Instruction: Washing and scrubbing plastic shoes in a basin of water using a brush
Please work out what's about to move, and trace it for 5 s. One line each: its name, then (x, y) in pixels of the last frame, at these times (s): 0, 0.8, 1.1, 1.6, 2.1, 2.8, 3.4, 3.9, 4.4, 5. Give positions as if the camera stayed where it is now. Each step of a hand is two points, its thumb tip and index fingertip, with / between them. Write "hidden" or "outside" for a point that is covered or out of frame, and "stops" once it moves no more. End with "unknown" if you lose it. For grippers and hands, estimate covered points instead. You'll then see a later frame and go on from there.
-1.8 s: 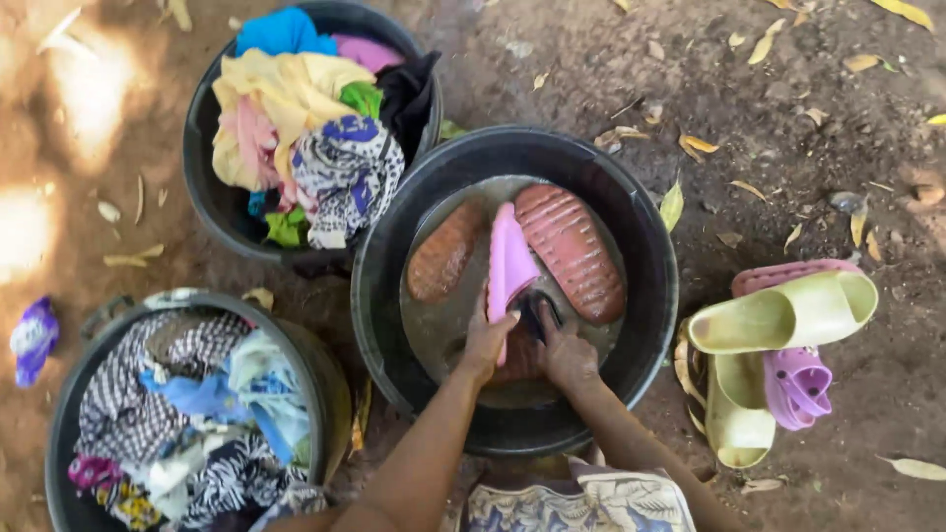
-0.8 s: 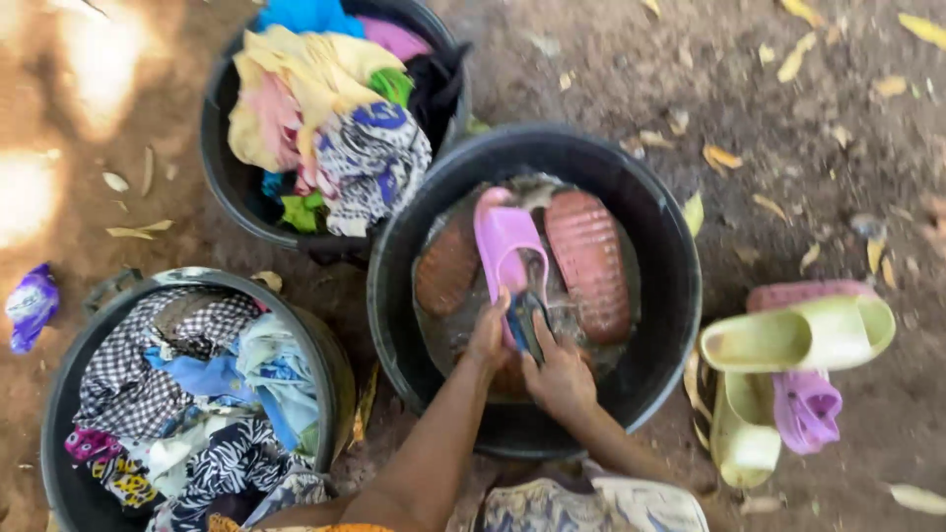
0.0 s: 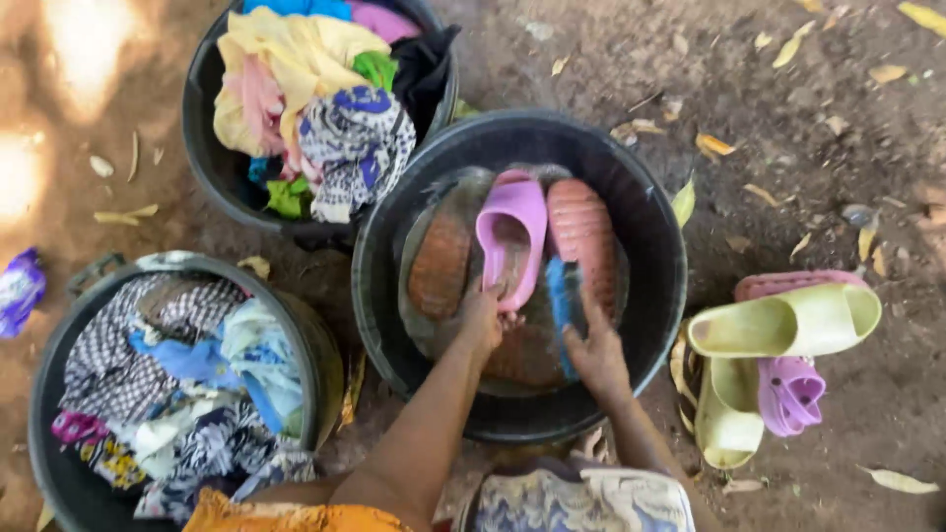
pink slide sandal: (511, 239) (520, 268) (511, 261) (499, 264) (517, 245) (519, 254) (531, 250) (546, 236) (492, 279) (517, 284)
blue-bristled scrub brush: (565, 310) (527, 264) (497, 269) (558, 223) (514, 294) (545, 262) (570, 265) (513, 259) (524, 251) (489, 272)
left hand: (502, 280)/(497, 274) (483, 302)/(488, 302) (461, 297)/(470, 300) (451, 294)/(457, 299) (483, 292)/(493, 291) (498, 290)/(493, 276) (514, 263)/(529, 268) (495, 253)/(499, 279) (480, 270)/(477, 255) (477, 288)/(473, 274)
right hand: (565, 331)/(578, 286) (533, 291)/(539, 254) (511, 306)/(509, 262) (556, 252)/(565, 212) (521, 330)/(522, 284) (549, 292)/(558, 245) (558, 265)/(572, 240) (521, 299)/(531, 245) (526, 286)/(540, 240) (495, 309)/(500, 260)

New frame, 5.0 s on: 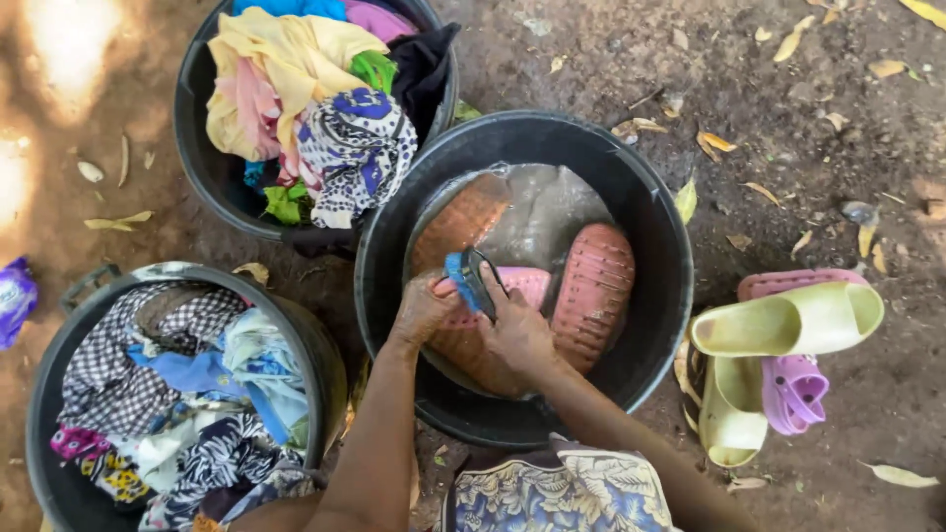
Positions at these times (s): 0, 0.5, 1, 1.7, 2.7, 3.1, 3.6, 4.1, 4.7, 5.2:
pink slide sandal: (503, 293) (484, 274) (473, 279) (525, 257) (451, 313) (439, 286) (586, 442) (468, 347) (516, 328) (504, 312)
blue-bristled scrub brush: (473, 282) (466, 293) (525, 262) (564, 307) (567, 508) (512, 475) (618, 431) (515, 455) (544, 352) (532, 364)
left hand: (463, 298)/(458, 285) (437, 272)/(430, 277) (434, 273)/(429, 278) (522, 277)/(513, 259) (457, 421)/(458, 308) (416, 359)/(473, 328) (571, 531)/(539, 411) (487, 391)/(486, 348) (518, 381)/(520, 350) (490, 347)/(512, 359)
right hand: (481, 319)/(484, 270) (472, 327)/(477, 285) (522, 292)/(539, 251) (559, 307)/(568, 286) outside/(584, 461) (526, 524)/(537, 469) (603, 425)/(644, 381) (500, 507)/(530, 426) (523, 369)/(554, 309) (523, 417)/(553, 343)

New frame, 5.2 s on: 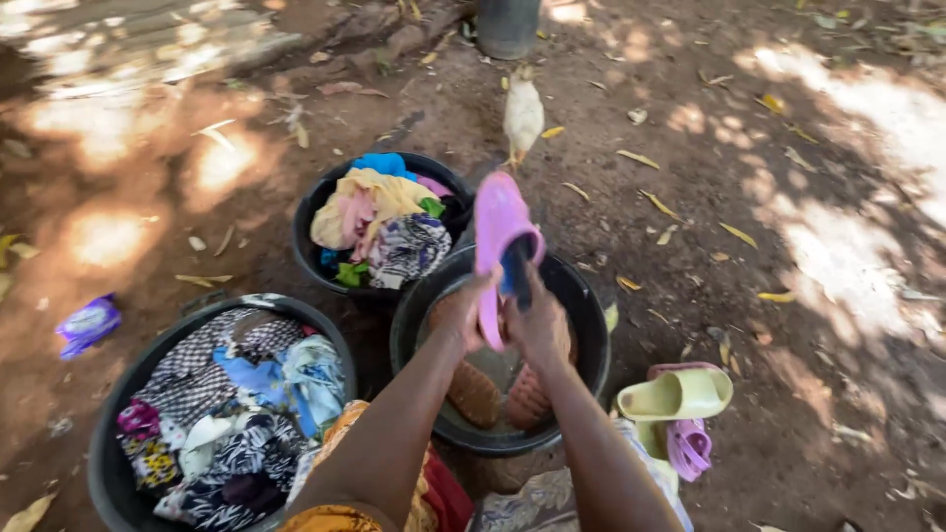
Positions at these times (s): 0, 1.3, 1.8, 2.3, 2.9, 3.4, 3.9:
pink slide sandal: (503, 248) (500, 234) (456, 208) (465, 193) (480, 183) (467, 192) (477, 227)
blue-bristled scrub brush: (516, 275) (516, 271) (480, 291) (476, 305) (484, 322) (475, 299) (497, 289)
left hand: (494, 266)/(502, 290) (496, 251)/(493, 253) (434, 232)/(465, 236) (436, 242)/(462, 222) (444, 250)/(466, 208) (448, 230)/(453, 210) (477, 234)/(466, 226)
right hand: (510, 301)/(526, 273) (502, 294)/(522, 260) (487, 334)/(499, 287) (492, 348)/(497, 293) (503, 339)/(489, 352) (473, 346)/(493, 286) (493, 328)/(513, 279)

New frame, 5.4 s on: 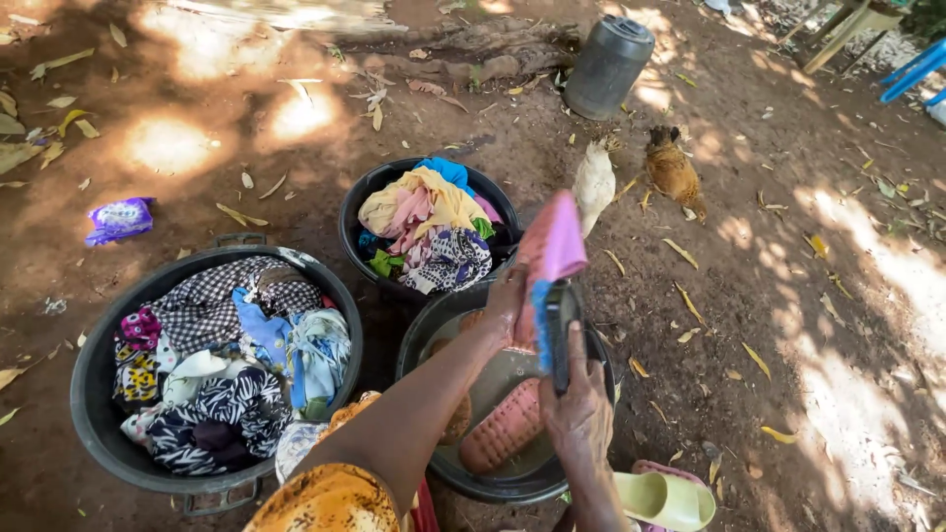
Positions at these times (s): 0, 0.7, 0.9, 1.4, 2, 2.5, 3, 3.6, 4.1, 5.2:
pink slide sandal: (550, 259) (581, 309) (568, 296) (590, 325) (582, 329) (633, 343) (629, 329) (624, 326) (596, 337) (579, 321)
blue-bristled scrub brush: (554, 332) (648, 296) (592, 319) (675, 304) (608, 322) (735, 359) (760, 335) (746, 335) (709, 323) (673, 303)
left hand: (519, 267)/(527, 268) (579, 313)/(571, 297) (573, 294)/(559, 286) (581, 342)/(586, 308) (565, 364)/(576, 327) (577, 369)/(595, 315) (576, 349)/(587, 295) (577, 343)/(588, 295) (597, 338)/(590, 317) (577, 290)/(568, 289)
right hand: (548, 376)/(582, 324) (621, 327)/(667, 293) (576, 365)/(609, 319) (644, 332)/(692, 304) (585, 365)/(623, 322) (748, 353)/(728, 362) (749, 357)/(764, 344) (726, 364)/(747, 340) (698, 331)/(736, 325) (637, 319)/(696, 292)

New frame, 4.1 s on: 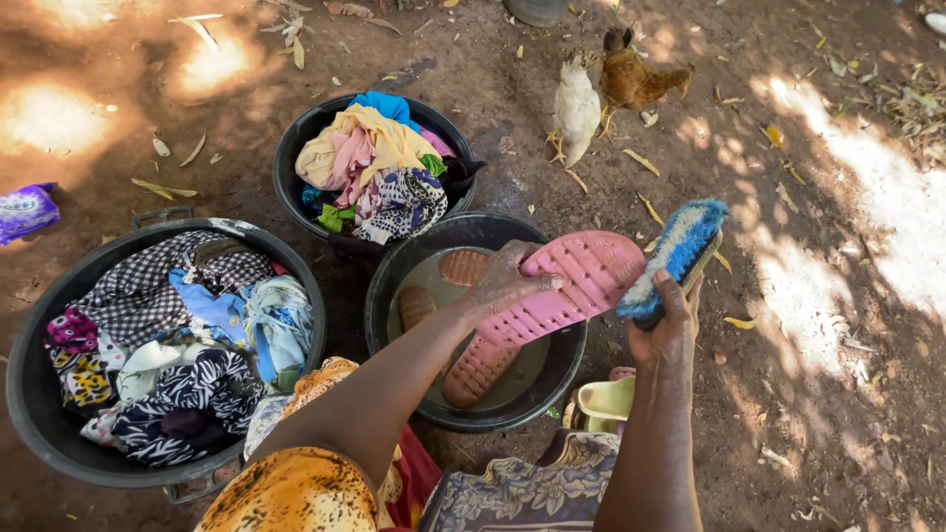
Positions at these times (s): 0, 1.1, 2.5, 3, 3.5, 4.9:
pink slide sandal: (562, 287) (544, 272) (533, 281) (526, 279) (530, 273) (538, 281)
blue-bristled scrub brush: (674, 260) (638, 244) (569, 257) (569, 259) (590, 244) (604, 279)
left hand: (563, 287)/(554, 266) (539, 240)/(529, 239) (545, 264)/(526, 256) (538, 270)/(520, 267) (533, 267)/(517, 262) (527, 241)/(533, 238)
right hand: (663, 270)/(699, 259) (602, 265)/(660, 230) (557, 295)/(585, 251) (548, 300)/(582, 254) (567, 285)/(607, 239) (607, 281)/(604, 277)

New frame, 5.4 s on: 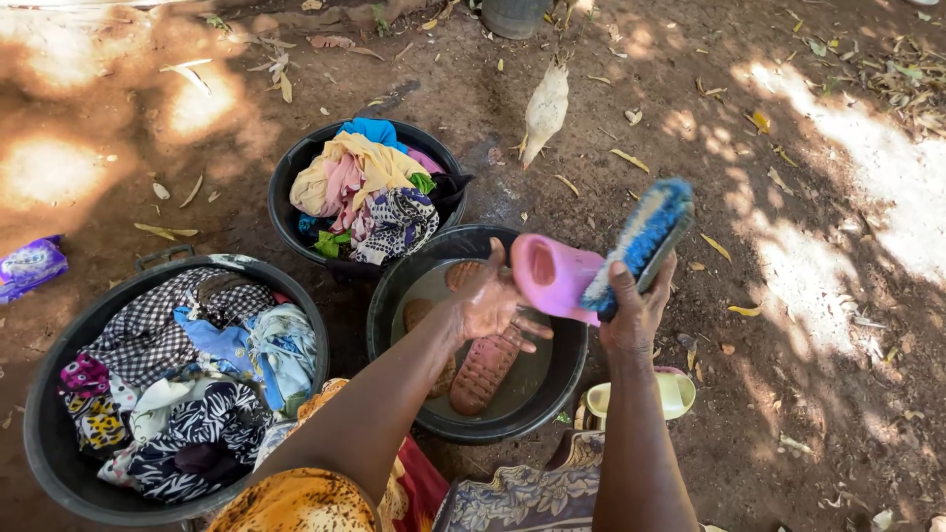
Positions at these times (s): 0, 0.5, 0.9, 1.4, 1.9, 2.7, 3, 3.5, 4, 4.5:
pink slide sandal: (562, 278) (535, 281) (483, 209) (501, 213) (492, 196) (515, 219) (513, 217) (522, 204) (530, 212) (544, 211)
blue-bristled scrub brush: (640, 247) (586, 254) (527, 303) (495, 331) (490, 298) (499, 326) (497, 325) (500, 334) (516, 305) (516, 312)
left hand: (493, 238)/(550, 276) (503, 242)/(538, 255) (465, 223)/(474, 213) (488, 247)/(482, 212) (462, 240)/(474, 193) (468, 213)/(487, 224) (485, 224)/(475, 256) (508, 253)/(501, 192) (524, 264)/(503, 204) (527, 261)/(524, 207)
right hand: (613, 257)/(655, 230) (558, 291)/(601, 229) (520, 346)/(532, 287) (490, 356)/(493, 319) (491, 341)/(503, 282) (499, 363)/(495, 311) (491, 358)/(497, 306) (487, 330)/(494, 304) (505, 325)/(532, 280) (505, 326)/(531, 284)

